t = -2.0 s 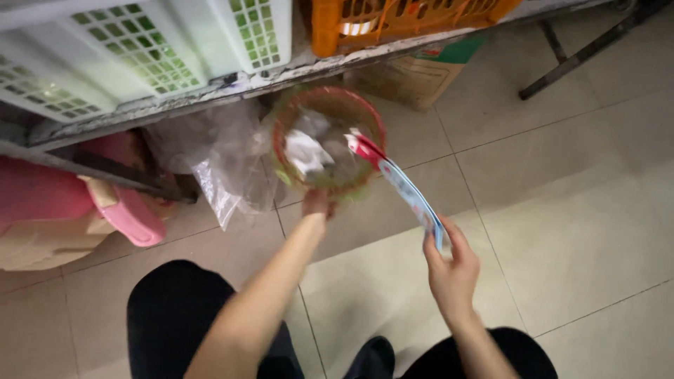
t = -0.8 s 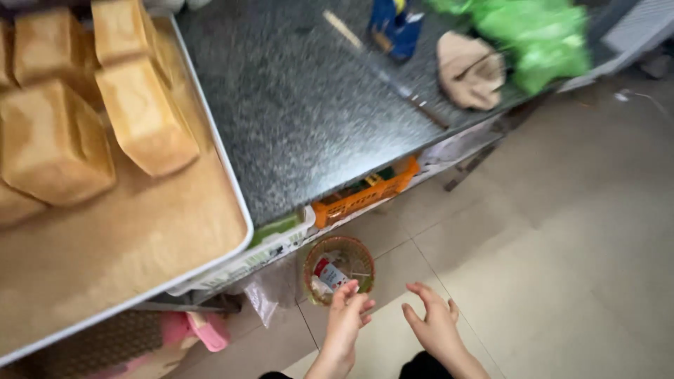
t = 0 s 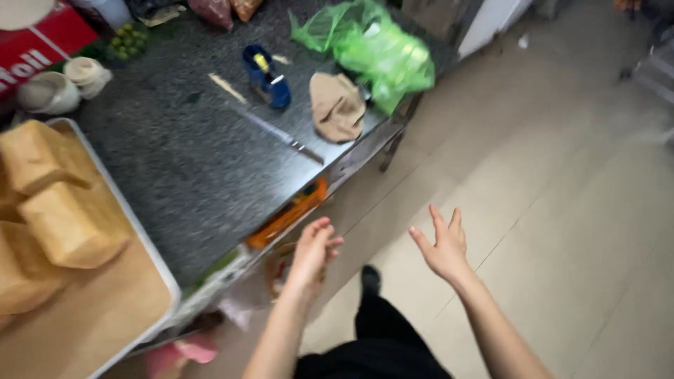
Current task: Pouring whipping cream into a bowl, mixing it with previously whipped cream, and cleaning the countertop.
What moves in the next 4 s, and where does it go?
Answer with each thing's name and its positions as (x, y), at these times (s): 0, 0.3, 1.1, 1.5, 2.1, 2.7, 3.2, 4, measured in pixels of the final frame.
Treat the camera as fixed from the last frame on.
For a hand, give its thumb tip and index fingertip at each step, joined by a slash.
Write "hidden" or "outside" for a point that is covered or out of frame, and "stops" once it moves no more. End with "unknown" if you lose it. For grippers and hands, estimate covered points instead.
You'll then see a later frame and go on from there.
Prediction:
beige cloth: (337, 106) (337, 106) (411, 76) (414, 25) outside outside (438, 25) (446, 50)
left hand: (330, 230)/(328, 221) (361, 149)/(340, 143) (389, 82)/(384, 83) (410, 18)/(400, 25) outside outside (408, 45)/(414, 34) (454, 196)/(425, 194)
right hand: (412, 232)/(432, 206) (460, 185)/(475, 168) (410, 65)/(405, 44) (405, 19)/(395, 13) outside outside (458, 18)/(433, 9) (433, 142)/(409, 133)

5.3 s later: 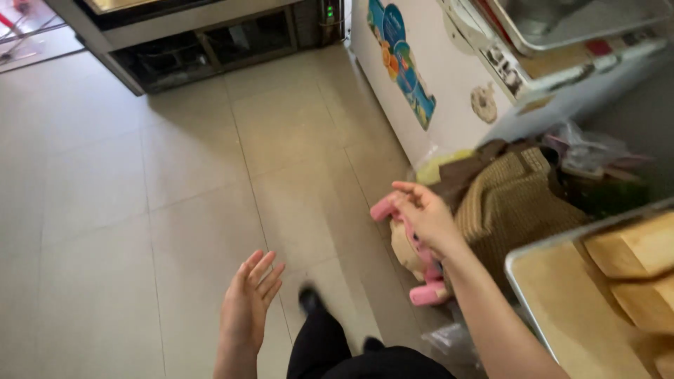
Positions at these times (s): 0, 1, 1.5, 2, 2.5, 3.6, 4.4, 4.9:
large steel mixing bowl: (548, 13) (548, 13) (548, 13) (548, 13) (499, 7) outside outside outside
left hand: (245, 262)/(261, 250) outside outside outside outside outside outside outside
right hand: (395, 199)/(393, 187) outside outside outside outside outside outside outside

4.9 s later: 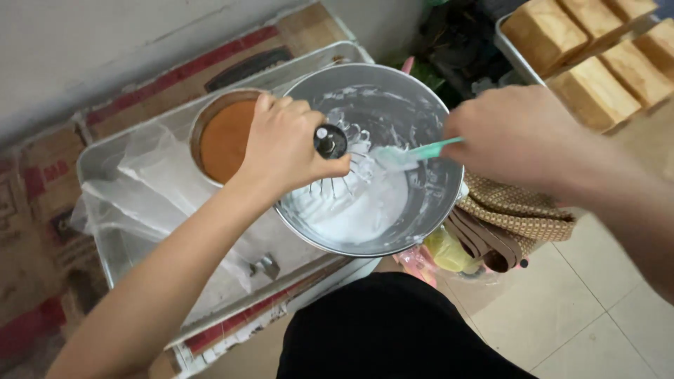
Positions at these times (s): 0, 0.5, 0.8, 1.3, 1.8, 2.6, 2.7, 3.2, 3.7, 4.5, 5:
wire whisk attachment: (333, 156) (320, 158) (319, 155) (316, 154) (317, 153) (317, 157) (317, 156) (317, 155) (319, 155) (317, 154) (324, 159)
mint green spatula: (419, 154) (376, 143) (381, 168) (410, 149) (383, 166) (387, 145) (375, 147) (374, 169) (406, 156) (388, 193) (410, 143)
left hand: (345, 160)/(317, 135) (336, 159)/(309, 135) (335, 156)/(303, 137) (332, 154)/(301, 136) (332, 151)/(299, 136) (332, 155)/(301, 139) (333, 156)/(301, 138) (332, 153)/(302, 137) (335, 153)/(303, 137) (334, 152)/(304, 134) (331, 169)/(324, 135)
right hand: (448, 155)/(461, 147) (395, 161)/(404, 160) (401, 201)/(407, 195) (440, 179)/(442, 170) (408, 212)/(405, 193) (405, 176)/(415, 152) (390, 175)/(397, 152) (395, 206)/(398, 190) (442, 184)/(441, 173) (431, 261)/(420, 216) (451, 177)/(446, 159)

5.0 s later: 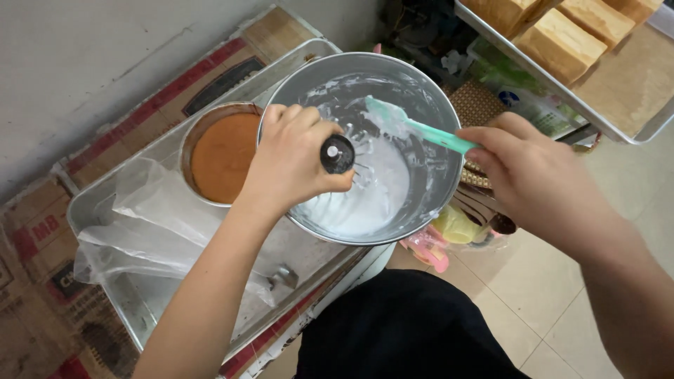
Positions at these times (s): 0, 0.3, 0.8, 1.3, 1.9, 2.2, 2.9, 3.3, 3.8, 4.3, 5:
mint green spatula: (421, 128) (389, 123) (391, 148) (431, 131) (375, 137) (415, 153) (381, 131) (402, 150) (417, 125) (413, 129) (397, 149)
right hand: (475, 154)/(464, 136) (429, 148)/(419, 130) (437, 188)/(417, 161) (501, 152)/(482, 132) (437, 183)/(405, 155) (490, 197)/(461, 165) (441, 156)/(411, 134) (486, 202)/(448, 173) (477, 138)/(451, 137) (462, 151)/(456, 143) (439, 186)/(428, 165)

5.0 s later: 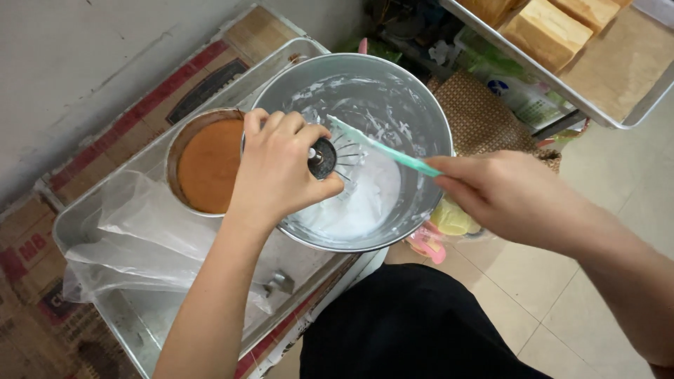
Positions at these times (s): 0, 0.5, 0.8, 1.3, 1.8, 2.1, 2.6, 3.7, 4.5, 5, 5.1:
mint green spatula: (388, 152) (386, 122) (351, 126) (379, 145) (425, 136) (411, 127) (400, 150) (383, 142) (364, 114) (363, 117) (367, 110)
left hand: (336, 177)/(325, 143) (338, 175)/(325, 142) (339, 180)/(329, 144) (336, 173)/(326, 141) (334, 178)/(328, 143) (332, 185)/(339, 147) (334, 183)/(336, 148) (337, 184)/(335, 151) (336, 186)/(330, 154) (337, 187)/(331, 154) (335, 188)/(336, 145)
right hand: (432, 188)/(419, 166) (437, 151)/(430, 139) (398, 145)/(389, 133) (421, 181)/(407, 163) (492, 164)/(473, 148) (461, 141)/(447, 142) (444, 190)/(426, 165) (434, 179)/(419, 158) (400, 104)/(392, 95) (392, 103)/(389, 102) (394, 104)/(390, 95)

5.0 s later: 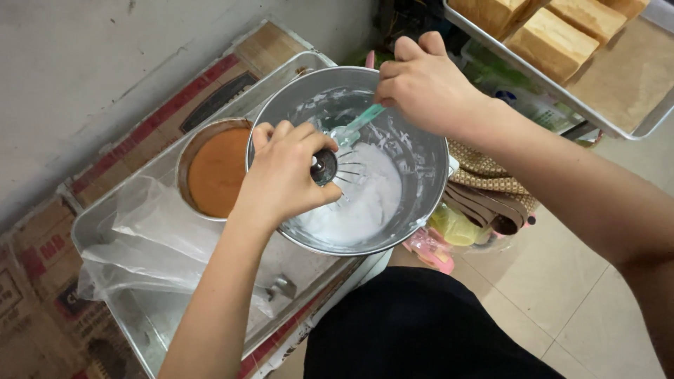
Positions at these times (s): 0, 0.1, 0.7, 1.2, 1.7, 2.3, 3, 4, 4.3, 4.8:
large steel mixing bowl: (348, 161) (348, 161) (348, 161) (348, 161) (348, 161) (348, 161) (348, 161) (348, 161) (336, 134) (378, 147)
wire whisk attachment: (324, 169) (325, 165) (331, 196) (331, 196) (331, 196) (331, 196) (331, 196) (331, 196) (320, 167) (352, 177)
mint green spatula: (361, 121) (365, 113) (397, 134) (397, 134) (397, 134) (397, 134) (397, 134) (397, 134) (345, 102) (392, 117)
metal baking tray: (222, 226) (222, 226) (222, 226) (222, 226) (222, 226) (272, 249) (266, 240) (286, 227) (289, 239) (313, 243)
round pan with brown cake: (217, 169) (217, 169) (217, 169) (217, 169) (217, 169) (217, 169) (247, 180) (240, 194) (245, 203) (272, 200)
clear piping bags with metal tips: (156, 244) (156, 244) (156, 244) (156, 244) (156, 244) (156, 244) (156, 244) (156, 244) (183, 287) (204, 287)
left hand: (334, 188)/(329, 155) (333, 188)/(334, 147) (223, 237)/(210, 223) (114, 348)/(78, 352) (121, 358)/(133, 349) (148, 332)/(160, 322) (256, 232)/(249, 225) (132, 341)/(139, 329) (119, 323)/(138, 306) (125, 311)/(143, 294)
right hand: (389, 107)/(386, 106) (390, 109)/(387, 99) (479, 117)/(461, 110) (447, 118)/(432, 124) (417, 114)/(405, 124) (418, 120)/(403, 136) (473, 199)/(418, 221) (419, 109)/(418, 114) (396, 110)/(386, 120) (439, 125)/(430, 136)

